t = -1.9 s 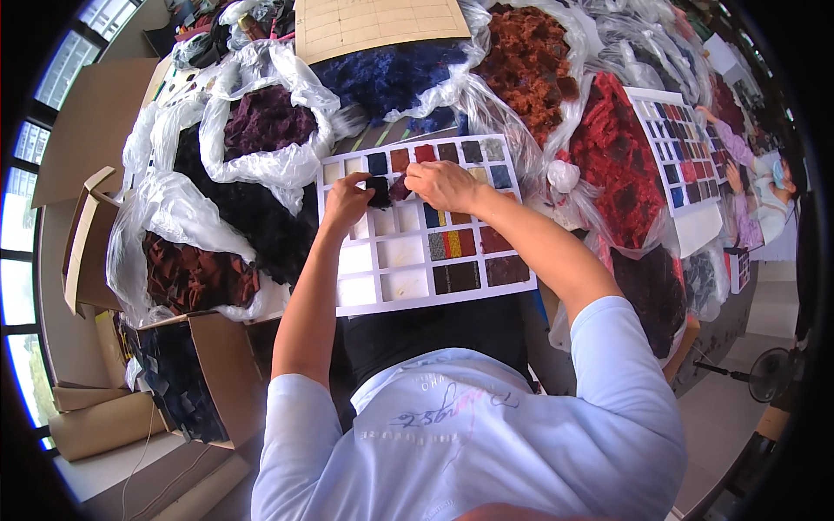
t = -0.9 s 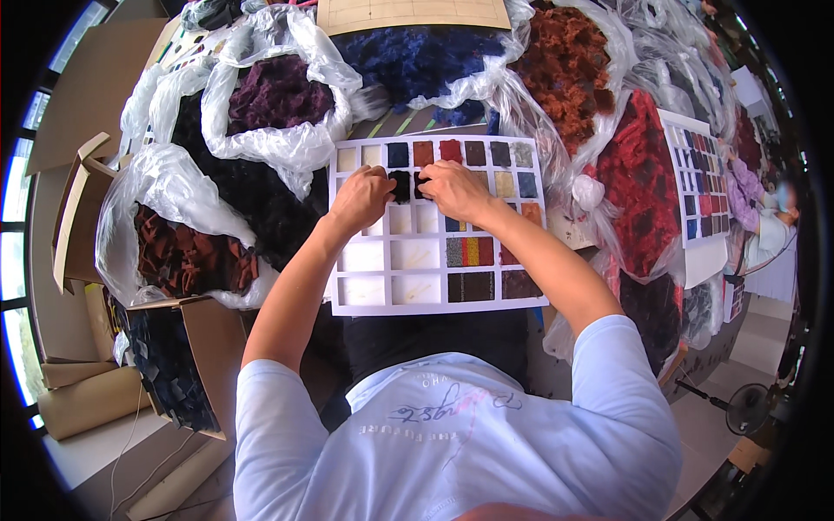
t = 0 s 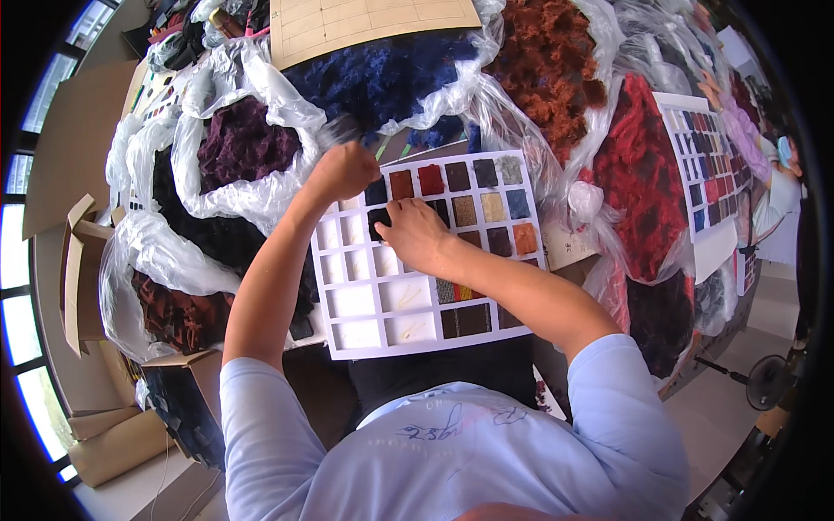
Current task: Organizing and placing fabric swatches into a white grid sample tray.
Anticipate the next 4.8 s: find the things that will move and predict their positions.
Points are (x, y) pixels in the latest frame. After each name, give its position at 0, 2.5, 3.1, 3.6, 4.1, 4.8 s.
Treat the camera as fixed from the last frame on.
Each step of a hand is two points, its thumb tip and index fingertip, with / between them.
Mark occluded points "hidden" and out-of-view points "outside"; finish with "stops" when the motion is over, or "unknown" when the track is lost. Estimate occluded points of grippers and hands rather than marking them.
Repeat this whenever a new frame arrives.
red furry swatch: hidden hidden hidden hidden (623, 245) (555, 335)
left hand: (372, 173)/(374, 173) (389, 236)/(383, 226) (380, 250)/(376, 243) (336, 272)/(331, 259) (520, 278)/(522, 263) (555, 345)/(556, 333)
right hand: (387, 232)/(397, 227) (426, 223)/(419, 214) (411, 246)/(418, 247) (602, 196)/(618, 191) (633, 254)/(631, 248) (571, 344)/(575, 330)

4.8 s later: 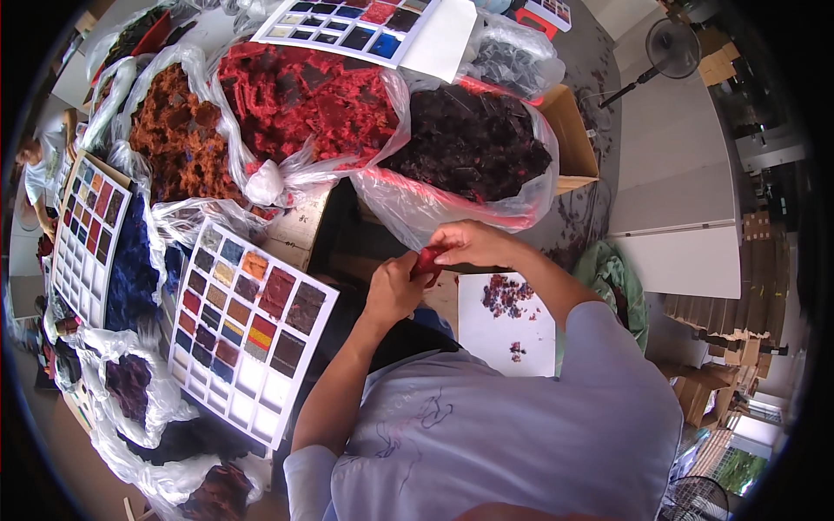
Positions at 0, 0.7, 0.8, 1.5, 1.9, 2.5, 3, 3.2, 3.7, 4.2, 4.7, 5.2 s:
white grid sample tray: (245, 328) (245, 328) (245, 328) (245, 328) (245, 328) (245, 328) (245, 328) (245, 328) (260, 324) (285, 313) (362, 51) (384, 10)
red furry swatch: (426, 264) (351, 260) (341, 275) (269, 357) (281, 342) (290, 339) (288, 344) (284, 346) (277, 343) (277, 343) (277, 343) hidden
dark brown furry swatch: hidden (517, 139) (504, 148) (278, 399) (292, 403) (291, 411) (281, 418) (281, 418) (281, 418) (281, 418) (281, 418) hidden
left hand: (427, 278)/(416, 269) (349, 274)/(334, 266) (340, 288)/(325, 282) (261, 376)/(252, 363) (263, 354)/(264, 342) (278, 360)/(273, 350) (311, 381)/(283, 361) (309, 380)/(281, 359) (268, 409)/(262, 409) (313, 409)/(316, 408) (299, 387)/(304, 386) unknown
right hand: (444, 257)/(438, 241) (519, 133)/(529, 135) (514, 135)/(524, 134) (311, 348)/(315, 344) (323, 358)/(327, 354) (323, 365)/(340, 350) (313, 360)/(290, 352) (310, 360)/(293, 351) (356, 250)/(354, 238) (335, 296)/(322, 275) (454, 53)/(437, 42) outside

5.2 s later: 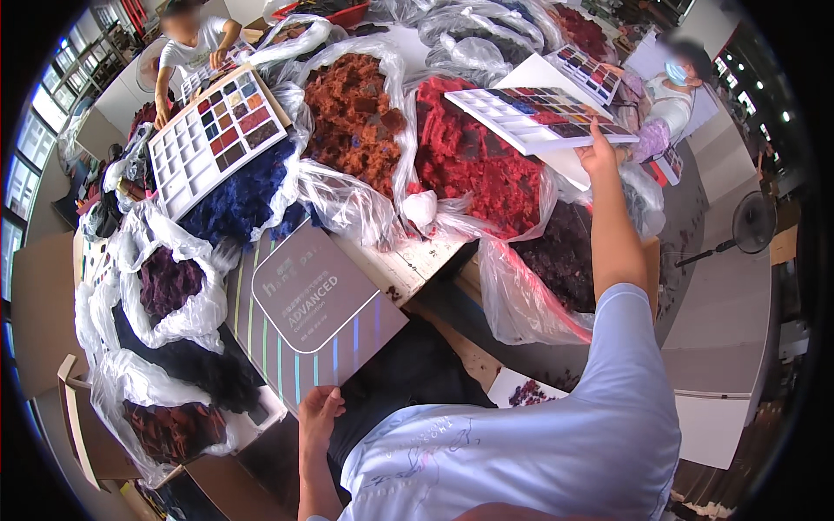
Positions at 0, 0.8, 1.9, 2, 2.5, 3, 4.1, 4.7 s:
white grid sample tray: (541, 115) (558, 123) stops
white grid sample tray: (216, 138) (216, 138) (244, 199) (280, 235) (365, 314) (333, 347) stops
right hand: (588, 119)/(585, 119) (463, 107)/(460, 105) (388, 121)/(380, 114) (441, 157)/(428, 145) (501, 252)/(488, 238) (406, 252)/(402, 237) (308, 405)/(302, 396) (281, 404)/(282, 392)

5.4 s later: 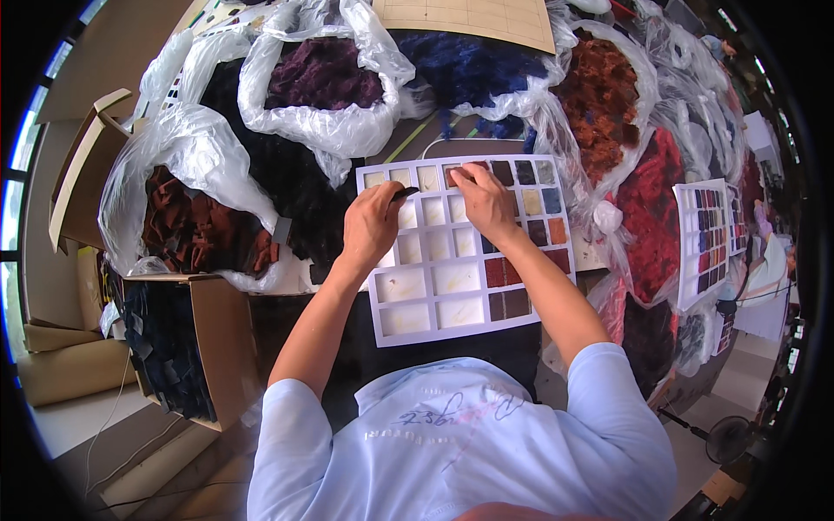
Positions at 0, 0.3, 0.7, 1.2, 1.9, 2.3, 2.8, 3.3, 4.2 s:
dark navy flat swatch: (404, 193) (425, 171) (423, 170) (422, 173) (422, 178) (422, 181) (428, 181) stops
left hand: (395, 201)/(399, 188) (410, 180)/(419, 171) (396, 187)/(412, 173) (395, 184)/(403, 179) (401, 187)/(412, 180) (407, 198)/(416, 181) (429, 194)/(432, 185) (321, 230)/(313, 218) (333, 229)/(322, 210)
right hand: (467, 184)/(457, 170) (462, 195)/(448, 180) (458, 185)/(444, 175) (445, 187)/(439, 177) (429, 196)/(428, 174) (436, 198)/(429, 182) (445, 191)/(442, 181) (444, 192)/(441, 185) (352, 101)/(362, 91)

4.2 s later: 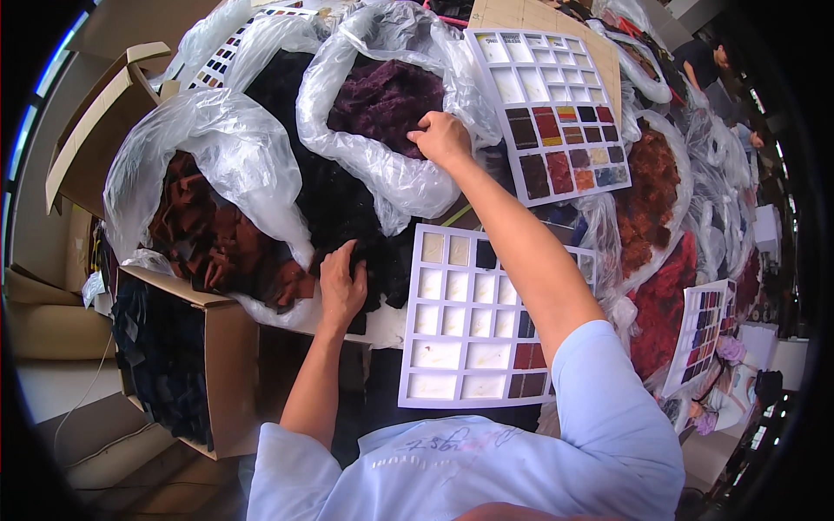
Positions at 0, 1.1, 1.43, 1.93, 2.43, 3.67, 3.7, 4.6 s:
black furry swatch: (356, 255) (360, 245) (364, 249) (452, 271) (478, 270) hidden hidden hidden
purple furry swatch: hidden hidden (463, 136) (516, 282) (501, 276) (515, 271) stops
blue furry swatch: hidden hidden hidden hidden hidden (522, 185) (521, 187) (491, 214)
left hand: (359, 261)/(353, 240) (359, 246)/(355, 224) (361, 246)/(356, 225) (426, 257)/(419, 232) (440, 250)/(438, 235) (519, 190)/(517, 175) (519, 192)/(517, 177) (493, 220)/(491, 203)
right hand: (409, 132)/(421, 123) (404, 133)/(403, 130) (460, 130)/(465, 122) (496, 255)/(495, 250) (473, 261)/(473, 253) (636, 217)/(641, 208) (635, 219)/(639, 209) (626, 213)/(632, 206)

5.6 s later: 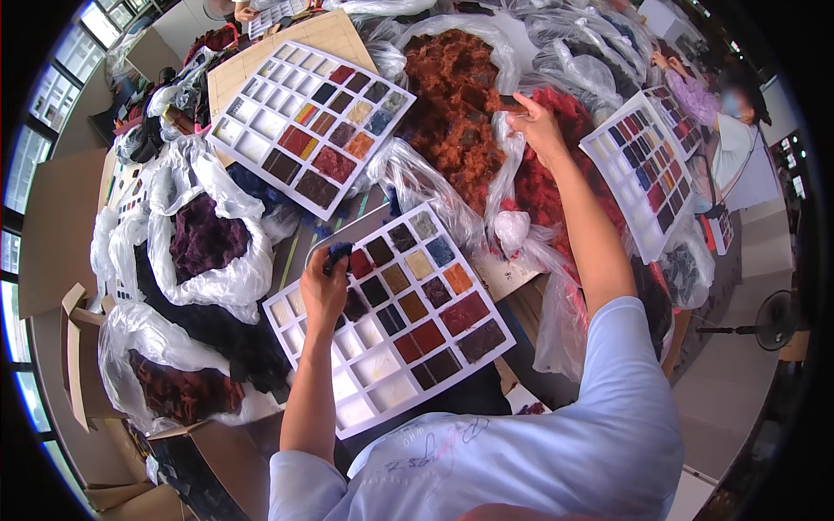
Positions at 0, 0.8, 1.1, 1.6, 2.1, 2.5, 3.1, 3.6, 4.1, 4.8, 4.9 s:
blue furry swatch: (338, 255) (550, 332) (505, 335) (346, 345) (355, 339) (352, 331) stops
rust furry swatch: (508, 103) (561, 333) (562, 398) (388, 317) (372, 325) (366, 319) stops
red furry swatch: hidden hidden hidden hidden hidden hidden (552, 219) (553, 273) (510, 355) (528, 369) (529, 369)
left hand: (343, 261)/(334, 252) (542, 347)/(546, 338) (495, 324)/(497, 311) (346, 325)/(336, 314) (356, 319)/(353, 308) (349, 326)/(348, 311) (300, 349)/(297, 345) (485, 324)/(484, 309) (507, 356)/(504, 353) (520, 364)/(519, 359) (520, 366)/(519, 360)
right hand: (510, 116)/(509, 102) (557, 392)/(559, 387) (562, 396)/(565, 392) (400, 301)/(403, 296) (385, 306)/(391, 304) (371, 310)/(371, 311) (554, 204)/(575, 203) (558, 278)/(560, 269) (585, 355)/(585, 349) (598, 317)/(598, 306) (593, 317)/(596, 307)

